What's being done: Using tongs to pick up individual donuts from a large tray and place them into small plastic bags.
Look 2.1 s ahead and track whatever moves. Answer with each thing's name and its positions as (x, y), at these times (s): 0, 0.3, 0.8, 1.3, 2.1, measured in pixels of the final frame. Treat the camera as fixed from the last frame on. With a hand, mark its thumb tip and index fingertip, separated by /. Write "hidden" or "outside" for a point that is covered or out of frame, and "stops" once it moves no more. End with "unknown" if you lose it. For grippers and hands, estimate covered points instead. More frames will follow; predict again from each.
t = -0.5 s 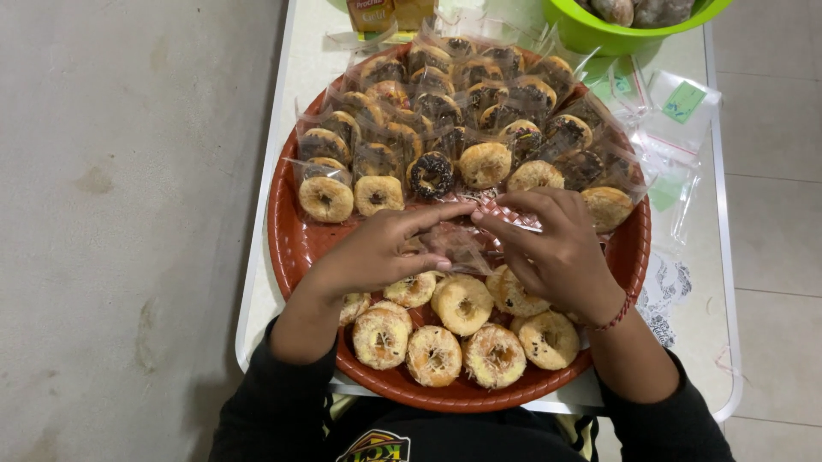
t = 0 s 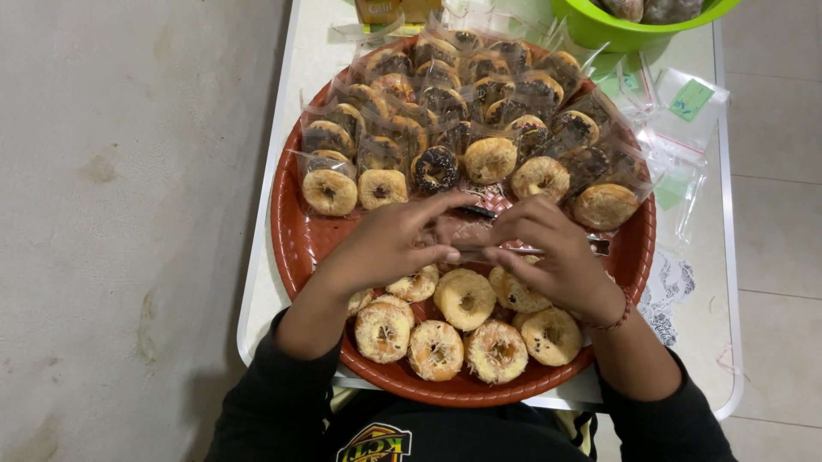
small clear plastic bag: (471, 236) (463, 220) (469, 219) (476, 222) (478, 234)
left hand: (450, 257)/(470, 199) (447, 237)/(450, 179) (439, 228)/(437, 164) (441, 243)/(444, 178) (438, 211)/(459, 181)
right hand: (488, 253)/(490, 244) (519, 228)/(503, 238) (524, 253)/(496, 215) (483, 264)/(476, 239) (474, 295)/(458, 253)

